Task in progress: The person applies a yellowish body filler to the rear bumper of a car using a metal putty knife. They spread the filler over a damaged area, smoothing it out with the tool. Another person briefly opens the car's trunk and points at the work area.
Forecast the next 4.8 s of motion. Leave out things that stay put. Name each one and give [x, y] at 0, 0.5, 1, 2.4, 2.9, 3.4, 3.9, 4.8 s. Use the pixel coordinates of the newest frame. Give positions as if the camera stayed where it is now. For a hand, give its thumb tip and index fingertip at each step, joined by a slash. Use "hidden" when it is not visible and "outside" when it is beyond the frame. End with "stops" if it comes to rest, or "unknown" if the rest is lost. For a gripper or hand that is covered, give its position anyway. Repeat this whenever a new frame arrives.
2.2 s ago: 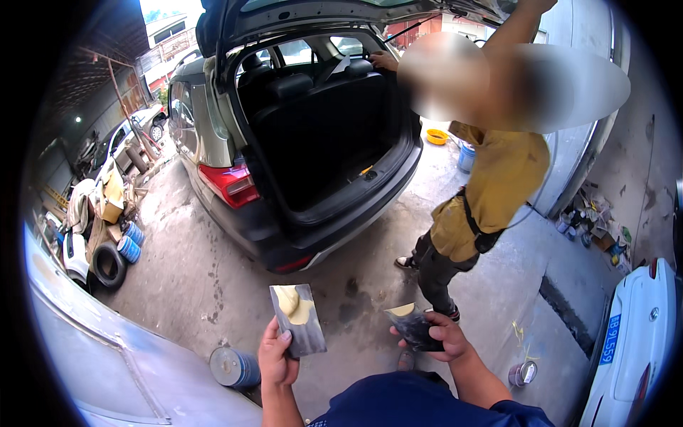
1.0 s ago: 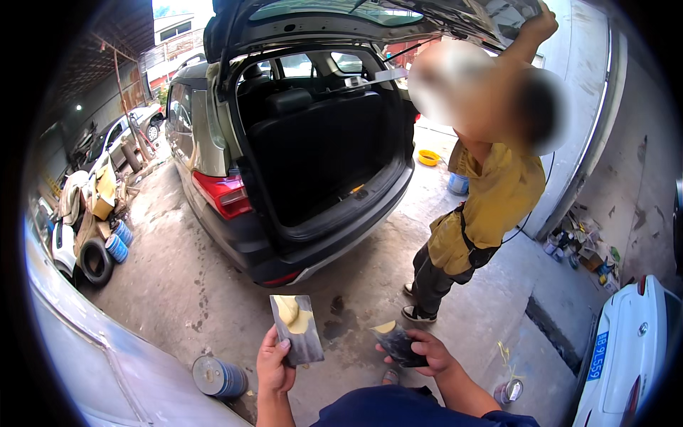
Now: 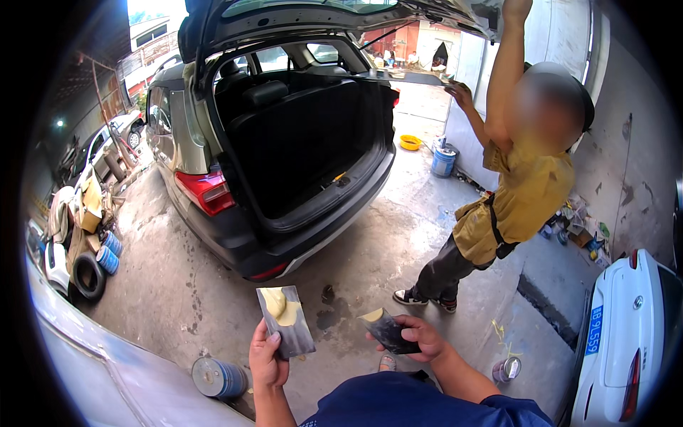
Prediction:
wide metal scraper plate with yellow filler: [286, 320] [285, 321] [306, 327] [296, 335] [299, 328] [292, 316] [290, 328] [280, 322]
small dark metal putty knife: [387, 331] [385, 332] [365, 303] [324, 293] [320, 310] [337, 285] [348, 306] [358, 318]
left hand: [278, 335]/[273, 312] [277, 336]/[272, 312] [297, 341]/[297, 317] [283, 346]/[285, 321] [281, 336]/[284, 314] [276, 331]/[277, 307] [280, 340]/[280, 320] [272, 337]/[268, 314]
right hand: [406, 332]/[380, 324] [403, 333]/[377, 324] [384, 297]/[357, 288] [345, 285]/[317, 276] [336, 326]/[313, 306] [350, 300]/[338, 284] [353, 306]/[344, 298] [363, 315]/[353, 311]

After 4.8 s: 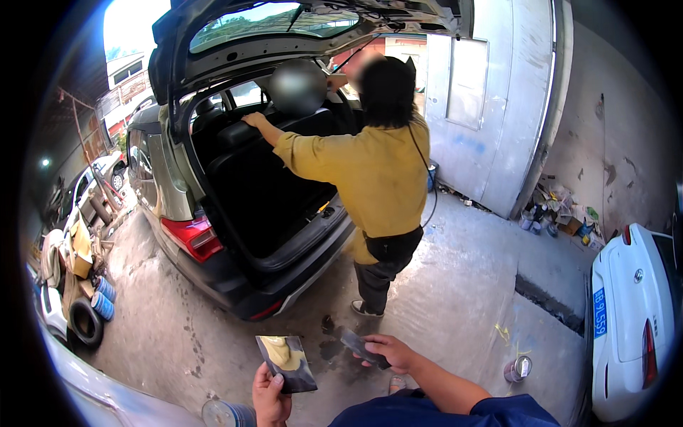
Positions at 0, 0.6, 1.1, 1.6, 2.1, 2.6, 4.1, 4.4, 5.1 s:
wide metal scraper plate with yellow filler: [286, 363] [290, 365] [294, 366] [299, 365] [302, 362] [308, 356] [375, 291] [357, 315] [360, 326]
small dark metal putty knife: [363, 348] [370, 349] [373, 354] [373, 353] [370, 348] [372, 340] [393, 258] [367, 277] [343, 294]
left hand: [281, 378]/[273, 357] [285, 380]/[278, 361] [287, 383]/[280, 361] [293, 381]/[286, 359] [299, 378]/[294, 355] [303, 375]/[300, 351] [369, 308]/[366, 292] [349, 328]/[349, 310] [353, 339]/[349, 336]
right hand: [367, 345]/[357, 342] [373, 345]/[362, 343] [373, 348]/[364, 346] [374, 348]/[365, 346] [375, 342]/[366, 341] [377, 334]/[368, 333] [398, 260]/[389, 253] [373, 281]/[365, 276] [354, 299]/[347, 298]

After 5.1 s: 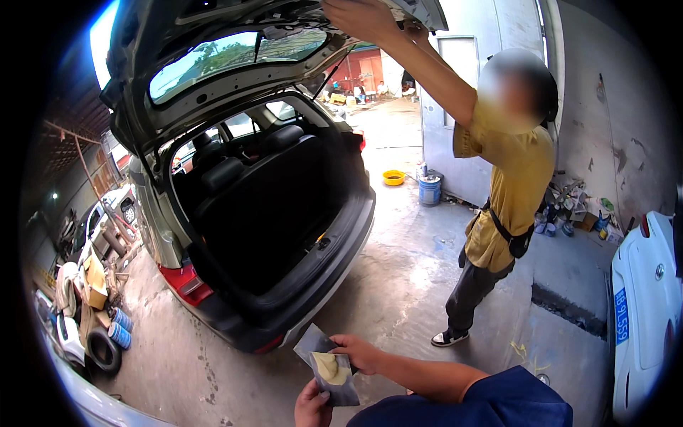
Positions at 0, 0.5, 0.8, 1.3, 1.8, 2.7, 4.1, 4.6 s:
wide metal scraper plate with yellow filler: [334, 379] [292, 399] [251, 419] outside outside outside [282, 341] [271, 329]
small dark metal putty knife: [317, 346] [263, 371] [222, 396] outside outside [190, 405] [258, 316] [253, 306]
left hand: [327, 392]/[323, 388] [295, 416]/[283, 393] outside/[242, 416] outside outside outside [288, 355]/[270, 337] [274, 342]/[263, 326]
right hand: [329, 352]/[321, 349] [343, 348]/[345, 352] [356, 365]/[361, 372] [374, 380]/[372, 382] [391, 377]/[389, 378] [348, 314]/[347, 323] [382, 318]/[382, 319] [369, 283]/[369, 285]

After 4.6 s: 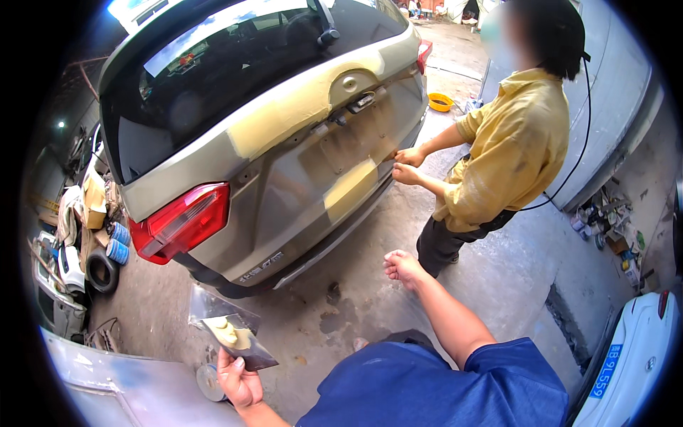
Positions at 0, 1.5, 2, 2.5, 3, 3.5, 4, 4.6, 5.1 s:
wide metal scraper plate with yellow filler: [239, 342] [306, 188] [281, 177] [274, 199] [279, 200] [280, 200] [276, 202] [261, 199] [256, 188]
small dark metal putty knife: [216, 305] [348, 157] [308, 180] [292, 116] [287, 109] [286, 112] [285, 116] [296, 142] [297, 156]
left hand: [241, 363]/[229, 335] [308, 205]/[298, 188] [279, 208]/[269, 188] [270, 220]/[265, 201] [277, 220]/[272, 201] [277, 221]/[272, 201] [274, 219]/[268, 201] [264, 219]/[255, 198] [261, 210]/[249, 188]
right hand: [386, 258]/[386, 258] [353, 175]/[345, 153] [320, 196]/[311, 180] [299, 132]/[293, 113] [294, 123]/[287, 107] unknown

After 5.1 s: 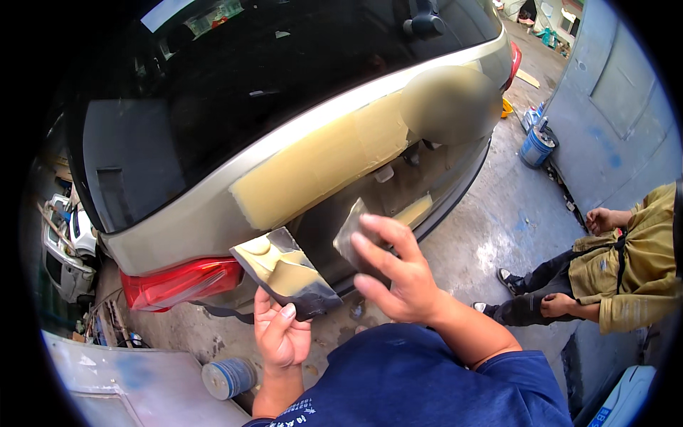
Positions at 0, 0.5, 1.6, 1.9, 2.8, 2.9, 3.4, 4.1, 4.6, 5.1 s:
wide metal scraper plate with yellow filler: [284, 273] [258, 280] [260, 292] [264, 289] [261, 289] [261, 288] [260, 292] [293, 236] [394, 250] [365, 275]
small dark metal putty knife: [360, 236] [382, 168] [387, 134] [336, 152] [333, 155] [334, 163] [342, 201] [432, 241] [421, 269] [407, 260]
left hand: [292, 313]/[271, 271] [272, 320]/[241, 279] [266, 326]/[244, 286] [271, 324]/[250, 284] [270, 324]/[248, 284] [270, 324]/[247, 285] [270, 326]/[246, 286] [308, 285]/[280, 242] [384, 289]/[394, 249] [350, 286]/[354, 255]
right hand: [363, 280]/[355, 243] [385, 207]/[381, 164] [374, 152]/[389, 117] [335, 179]/[344, 139] [328, 190]/[331, 148] [332, 201]/[332, 158] [343, 233]/[337, 200] [437, 265]/[422, 230] [428, 267]/[419, 236] [440, 277]/[414, 271]

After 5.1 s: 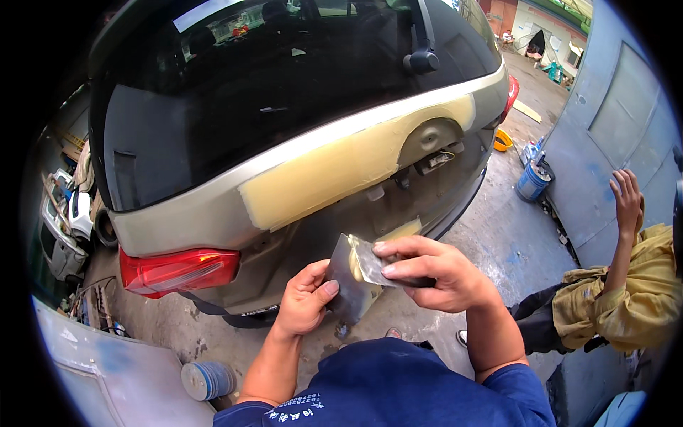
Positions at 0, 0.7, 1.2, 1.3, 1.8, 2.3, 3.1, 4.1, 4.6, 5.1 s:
wide metal scraper plate with yellow filler: [348, 280] [329, 236] [305, 270] [307, 271] [307, 272] stops
small dark metal putty knife: [384, 266] [378, 247] [383, 152] [381, 150] [374, 146] [374, 171] [381, 191] [361, 184] [380, 192] [384, 160]
left hand: [334, 288]/[339, 261] [319, 273]/[307, 244] [301, 293]/[291, 263] [302, 295]/[293, 265] unknown
right hand: [413, 285]/[388, 274] [386, 275]/[379, 254] [385, 183]/[384, 150] [382, 180]/[380, 147] [374, 174]/[372, 143] [372, 203]/[370, 172] [378, 224]/[378, 193] [363, 216]/[359, 184] [378, 223]/[378, 192] [385, 191]/[384, 160]

